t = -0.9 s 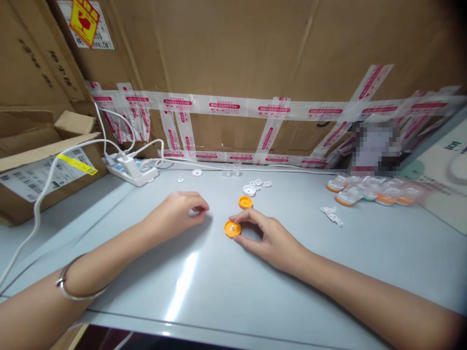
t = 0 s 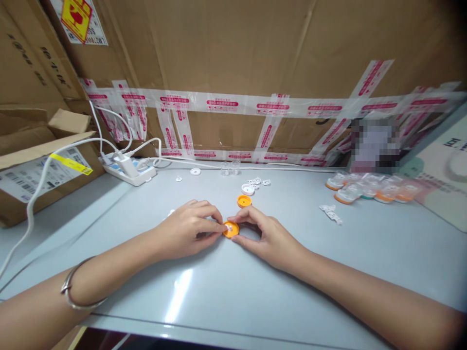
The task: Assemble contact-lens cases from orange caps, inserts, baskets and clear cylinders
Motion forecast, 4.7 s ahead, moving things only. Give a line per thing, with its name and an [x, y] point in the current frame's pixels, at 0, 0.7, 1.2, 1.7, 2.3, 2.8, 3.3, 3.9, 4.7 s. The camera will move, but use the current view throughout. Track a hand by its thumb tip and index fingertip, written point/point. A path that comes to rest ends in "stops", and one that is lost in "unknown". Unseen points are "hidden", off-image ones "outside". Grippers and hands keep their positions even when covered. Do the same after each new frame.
small white disc: [173, 211] [173, 210] [193, 213] [224, 219] [232, 226] [230, 228] [231, 229] stops
left hand: [216, 231]/[227, 235] [179, 209]/[177, 208] [170, 210]/[175, 212] [219, 220]/[225, 216] [216, 231]/[228, 230] [217, 233]/[228, 234] [216, 232]/[228, 233] [183, 175]/[186, 175] [184, 183]/[183, 184]
right hand: [234, 238]/[234, 226] [235, 238]/[230, 220] [244, 221]/[236, 215] [237, 231]/[233, 227] [243, 229]/[235, 230] [239, 233]/[230, 232] [239, 237]/[231, 235] [236, 238]/[234, 219] [237, 237]/[234, 221]

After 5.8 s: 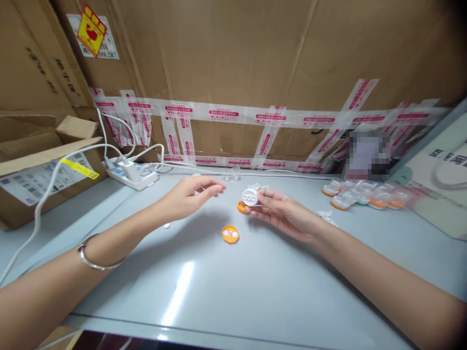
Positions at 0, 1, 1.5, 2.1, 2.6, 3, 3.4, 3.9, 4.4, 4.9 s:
round white cap insert: [250, 197] [223, 219] [224, 221] [231, 230] [230, 231] [226, 228] [237, 228] stops
white basket stem: hidden hidden hidden hidden hidden hidden hidden [292, 190] [235, 200] [228, 190]
left hand: [221, 187]/[225, 192] [226, 220]/[233, 219] [226, 225]/[232, 221] [238, 244]/[236, 232] [237, 243]/[233, 238] [227, 238]/[235, 230] [242, 247]/[250, 218] [239, 224]/[243, 205] [236, 213]/[239, 192] [229, 201]/[230, 184]
right hand: [256, 193]/[254, 197] [233, 241]/[230, 229] [232, 242]/[232, 230] [230, 242]/[235, 232] [233, 242]/[232, 231] [242, 230]/[235, 223] [323, 198]/[327, 201] [289, 193]/[293, 194] [234, 197]/[232, 204] [264, 189]/[263, 186]

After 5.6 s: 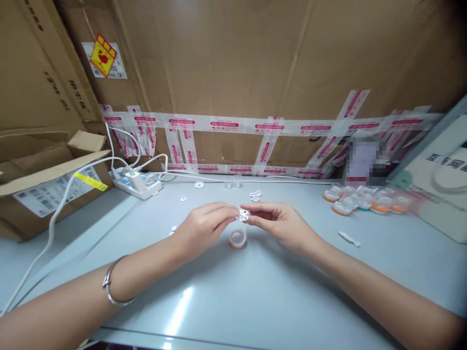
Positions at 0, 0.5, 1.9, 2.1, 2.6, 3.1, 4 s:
white basket stem: [239, 213] [239, 212] [238, 219] [238, 217] [238, 218] [238, 225] [236, 213]
left hand: [233, 218]/[242, 217] [231, 219]/[239, 218] [237, 227]/[241, 217] [238, 224]/[242, 220] [239, 225]/[243, 218] [244, 234]/[248, 220] [237, 224]/[238, 205]
right hand: [244, 220]/[236, 209] [245, 222]/[237, 208] [243, 222]/[241, 218] [246, 218]/[247, 210] [244, 221]/[238, 217] [245, 219]/[244, 217] [257, 201]/[254, 201]

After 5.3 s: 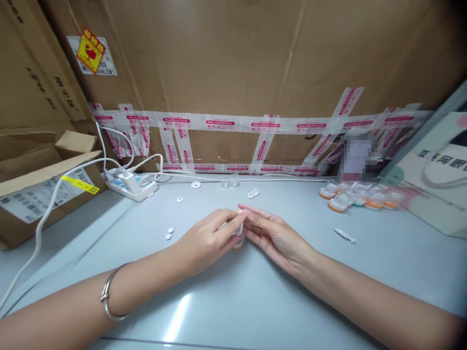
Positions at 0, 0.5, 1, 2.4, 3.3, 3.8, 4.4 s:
orange cap: [237, 246] [237, 246] [237, 246] [234, 246] [234, 246] [234, 243] [231, 225]
round white cap insert: [238, 241] [238, 241] [238, 241] [234, 240] [233, 240] [234, 237] [231, 220]
white basket stem: [241, 223] [236, 213] [241, 222] [235, 234] [233, 237] [233, 233] [232, 213]
white lens basket: hidden [236, 213] [239, 221] hidden hidden hidden hidden
white lens basket: [243, 216] [244, 213] [243, 220] [236, 230] [234, 235] [234, 230] [233, 212]
left hand: [236, 234]/[253, 218] [236, 224]/[241, 204] [241, 231]/[250, 214] [237, 255]/[232, 235] [237, 252]/[232, 239] [238, 251]/[233, 237] [235, 230]/[238, 218]
right hand: [246, 215]/[241, 207] [248, 213]/[245, 207] [246, 219]/[243, 213] [237, 233]/[229, 227] [235, 240]/[227, 234] [236, 233]/[231, 217] [233, 183]/[234, 171]

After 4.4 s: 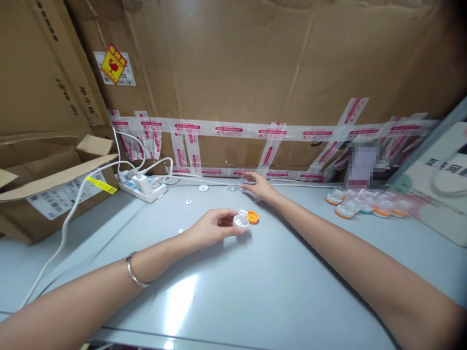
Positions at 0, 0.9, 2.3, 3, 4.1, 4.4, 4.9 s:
orange cap: [241, 227] [241, 215] [240, 219] [238, 220] [322, 203] [327, 205] [330, 206]
round white cap insert: [241, 222] [242, 210] [241, 215] [240, 218] hidden hidden hidden
white basket stem: [242, 216] [246, 205] [246, 210] [246, 215] hidden hidden hidden
white lens basket: [243, 214] [248, 203] [248, 208] [247, 214] hidden hidden hidden
clear plastic cylinder: [242, 186] [254, 195] [250, 208] [248, 213] [327, 197] [330, 198] [333, 199]
left hand: [245, 232]/[247, 220] [246, 217]/[250, 205] [248, 222]/[243, 214] [247, 225]/[239, 215] [244, 224]/[243, 205] [237, 213]/[238, 202] [190, 201]/[191, 202]
right hand: [240, 187]/[242, 175] [255, 203]/[249, 189] [253, 209]/[260, 186] [247, 210]/[249, 199] [320, 194]/[319, 191] [321, 190]/[321, 186] [298, 176]/[295, 174]

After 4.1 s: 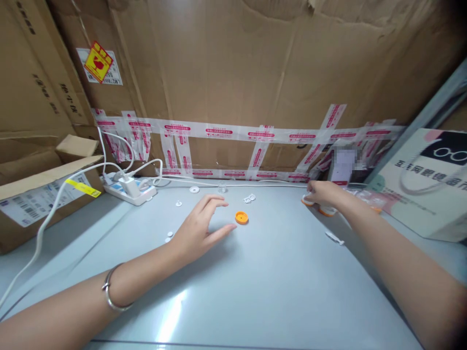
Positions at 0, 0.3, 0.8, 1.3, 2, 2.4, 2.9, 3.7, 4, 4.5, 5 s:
small white gear: [179, 203] [179, 203] [180, 203] [203, 219] [245, 247] hidden hidden hidden hidden hidden hidden
large white disc with hole: [194, 190] [194, 190] [194, 190] [194, 190] [200, 195] [248, 245] [246, 249] [229, 238] stops
left hand: [231, 225]/[231, 206] [224, 214]/[226, 203] [180, 203]/[181, 204] [248, 255]/[247, 256] [199, 196]/[200, 199] [238, 244]/[245, 251] [157, 221]/[161, 222] [155, 220]/[157, 225] [226, 230]/[227, 233] [226, 235]/[226, 241] [229, 236]/[228, 236]
right hand: [305, 194]/[304, 191] [306, 190]/[305, 186] [283, 177]/[281, 175] [248, 212]/[245, 210] [249, 208]/[247, 210] [250, 205]/[248, 207] [261, 264]/[248, 238] [232, 246]/[229, 238] [228, 244]/[228, 237] stops

